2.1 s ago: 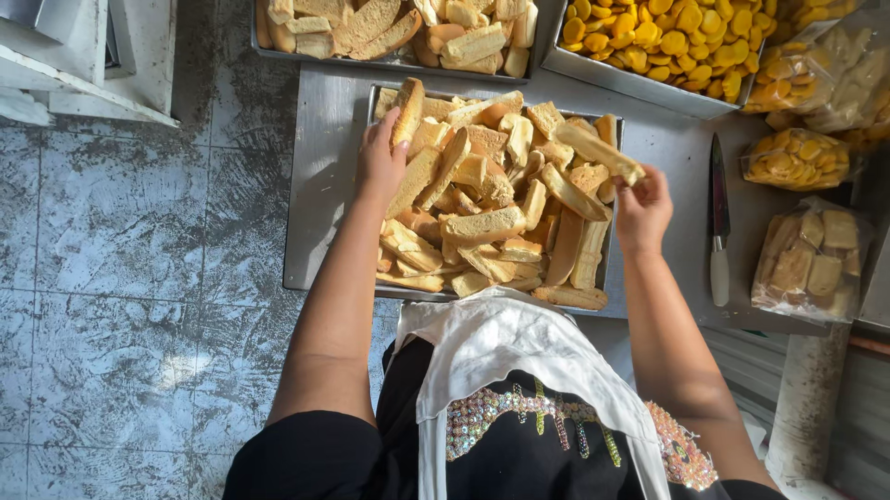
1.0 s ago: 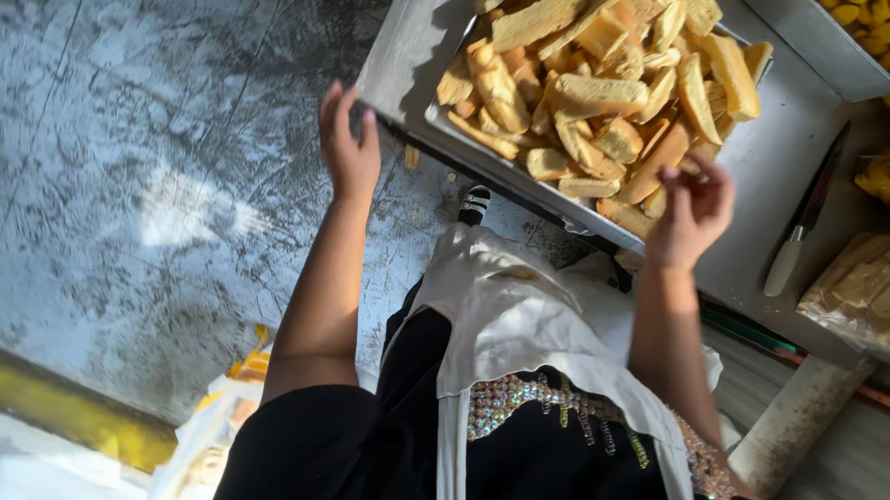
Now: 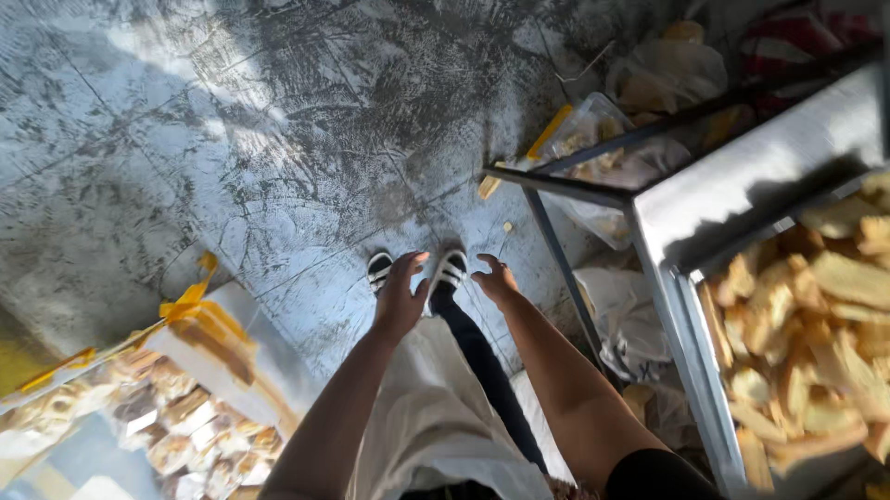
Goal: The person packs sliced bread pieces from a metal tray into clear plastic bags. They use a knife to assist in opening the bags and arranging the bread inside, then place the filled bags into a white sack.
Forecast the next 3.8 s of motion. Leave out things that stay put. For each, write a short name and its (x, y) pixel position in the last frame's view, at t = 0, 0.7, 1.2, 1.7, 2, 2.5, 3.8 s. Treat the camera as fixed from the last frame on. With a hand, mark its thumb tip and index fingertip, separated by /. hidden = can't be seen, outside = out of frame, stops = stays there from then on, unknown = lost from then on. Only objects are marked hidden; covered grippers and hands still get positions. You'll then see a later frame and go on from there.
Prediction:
short toasted bread slice: (491, 181) (491, 189) (449, 258) (706, 288) outside outside hidden
left hand: (427, 281)/(425, 253) (418, 252)/(419, 236) (445, 279)/(417, 255) (648, 294)/(652, 263) (766, 315)/(805, 272) outside outside
right hand: (470, 275)/(478, 251) (470, 211)/(484, 197) (452, 309)/(451, 279) (680, 324)/(712, 290) outside (880, 318)/outside outside

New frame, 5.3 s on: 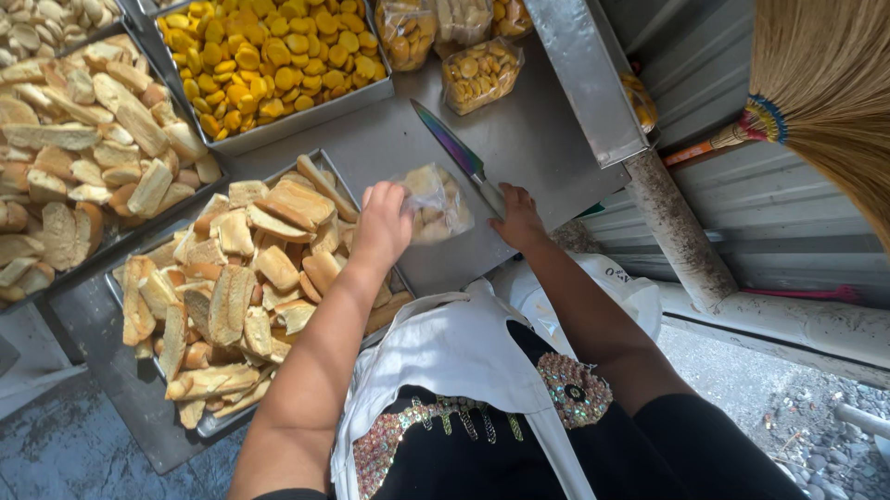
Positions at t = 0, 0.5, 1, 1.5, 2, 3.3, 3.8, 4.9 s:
knife with iridescent blade and white handle: (463, 160) (508, 211) (493, 229) (462, 171) (509, 194) (488, 159) stops
clear labelled plastic bread bag: (434, 204) (444, 190) (422, 164) (438, 174) (421, 172) (429, 173) (462, 186) (481, 172)
left hand: (413, 212)/(408, 195) (422, 171)/(415, 176) (422, 162)/(414, 163) (436, 173)/(425, 181) (406, 170)/(398, 170) (355, 115)/(379, 119) (405, 159)/(421, 170) (414, 168)/(431, 161)
right hand: (497, 226)/(504, 191) (539, 280)/(548, 260) (529, 291)/(541, 269) (515, 226)/(527, 201) (533, 240)/(545, 217) (479, 240)/(484, 240) (498, 211)/(502, 198) (443, 235)/(432, 185)

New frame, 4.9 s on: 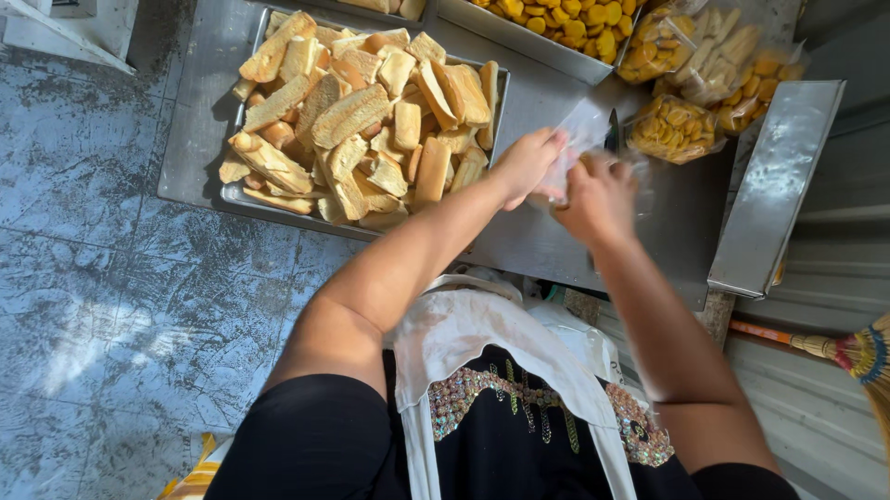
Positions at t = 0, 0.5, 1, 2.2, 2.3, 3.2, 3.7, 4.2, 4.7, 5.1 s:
clear labelled plastic bread bag: (584, 169) (258, 185) (183, 257) (245, 232) (240, 236) (245, 251) (266, 240) (281, 248) (296, 250) (321, 218)
left hand: (561, 132)/(574, 134) (184, 239)/(232, 181) (130, 291)/(200, 253) (195, 277)/(225, 249) (193, 281)/(225, 251) (195, 295)/(221, 261) (220, 287)/(240, 256) (251, 273)/(270, 247) (263, 269)/(281, 238) (268, 231)/(307, 205)
right hand: (553, 207)/(569, 156) (300, 263)/(221, 195) (212, 290)/(130, 257) (352, 243)/(354, 179) (344, 237)/(345, 183) (362, 178)/(374, 183) (328, 197)/(332, 183) (291, 253)/(258, 218) (304, 276)/(260, 216) (337, 230)/(301, 175)

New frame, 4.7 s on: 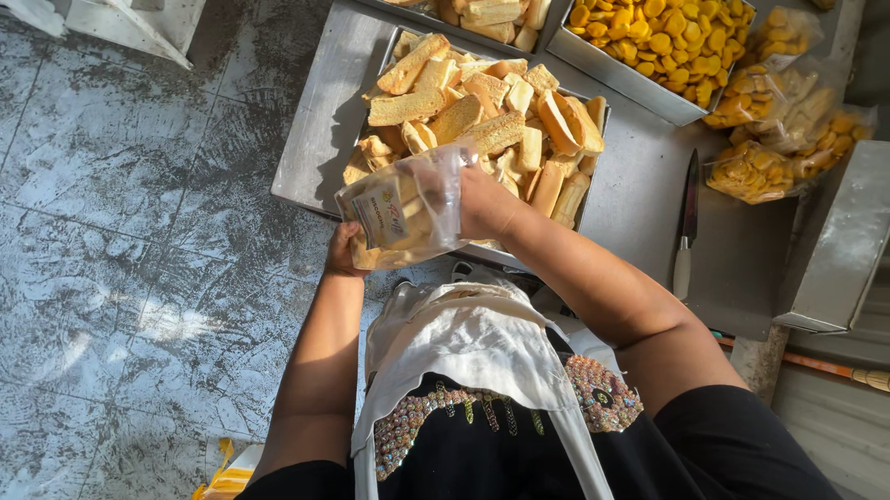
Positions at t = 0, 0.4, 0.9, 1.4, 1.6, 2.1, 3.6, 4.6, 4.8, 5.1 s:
clear labelled plastic bread bag: (403, 208) (440, 181) (488, 129) (459, 135) (447, 143) (428, 138) (429, 164) stops
thick rectangular bread slice: hidden hidden hidden (567, 84) (577, 91) (567, 116) (596, 184) (598, 190) stops
left hand: (355, 225)/(371, 199) (383, 186)/(412, 169) (431, 142)/(451, 139) (402, 146)/(418, 141) (395, 152)/(411, 146) (383, 152)/(401, 146) (386, 175)/(405, 164) (387, 174)/(407, 164) (387, 177)/(405, 168) (383, 177)/(401, 169)
right hand: (428, 231)/(405, 166) (463, 193)/(448, 134) (530, 145)/(525, 73) (559, 130)/(584, 73) (556, 131)/(594, 91) (571, 130)/(581, 109) (588, 211)/(605, 206) (605, 223)/(620, 212) (599, 218)/(609, 209) (593, 229)/(598, 211)

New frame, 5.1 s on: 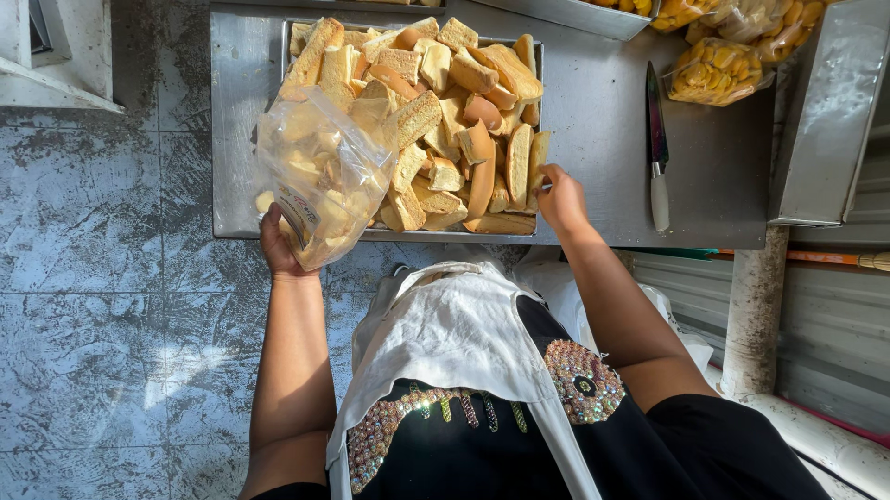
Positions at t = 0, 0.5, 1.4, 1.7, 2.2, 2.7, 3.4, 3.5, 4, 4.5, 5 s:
clear labelled plastic bread bag: (323, 176) (321, 181) (284, 196) (283, 198) (284, 198) (343, 165) (383, 203) (414, 172) (418, 157) (391, 116) (376, 104)
left hand: (272, 206)/(297, 184) (272, 211)/(295, 186) (245, 230)/(261, 201) (245, 229)/(260, 199) (241, 227)/(259, 196) (269, 194)/(302, 166) (303, 208)/(309, 164) (344, 177)/(337, 122) (347, 135)/(329, 105) (313, 102)/(280, 78) (333, 87)/(280, 44)
right hand: (538, 191)/(541, 168) (524, 176)/(537, 160) (557, 90)/(558, 68) (547, 83)/(547, 69) (532, 98)/(536, 87) (548, 89)/(544, 70) (418, 234)/(382, 156) (421, 203)/(389, 111) (423, 204)/(397, 93) (462, 141)/(470, 81) (463, 159)/(484, 100)

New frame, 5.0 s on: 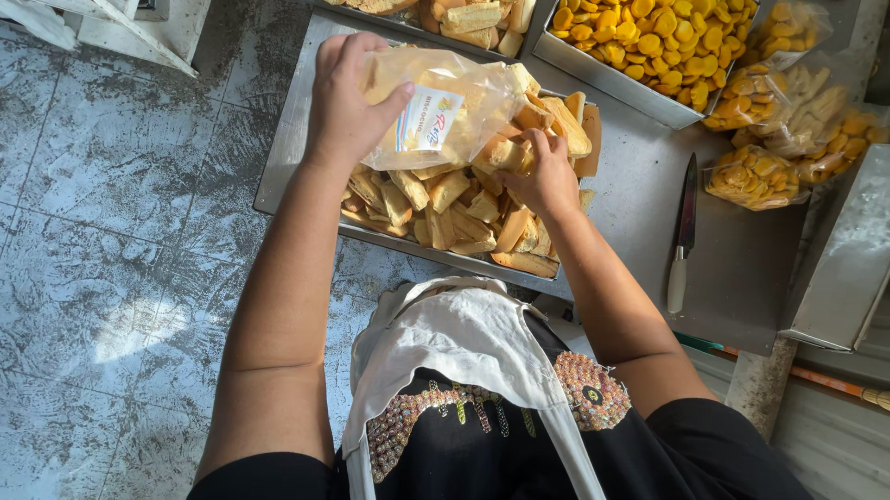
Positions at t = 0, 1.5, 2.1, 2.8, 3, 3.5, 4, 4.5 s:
clear labelled plastic bread bag: (438, 108) (377, 95) (647, 231) (638, 344) hidden hidden hidden hidden
white sack: (593, 331) (593, 331) (593, 331) (645, 343) (666, 356) (666, 379) (577, 363) (577, 363)
left hand: (409, 90)/(381, 51) (317, 115)/(299, 89) (564, 250)/(568, 224) (590, 356)/(574, 362) (587, 381)/(569, 390) (593, 396)/(581, 386) (474, 197)/(482, 167) (445, 152)/(458, 122)
right hand: (499, 181)/(525, 136) (503, 195)/(536, 155) (652, 261)/(735, 238) (603, 366)/(618, 334) (598, 355)/(608, 327) (583, 368)/(601, 349) (557, 306)/(560, 311) (500, 153)/(502, 144)

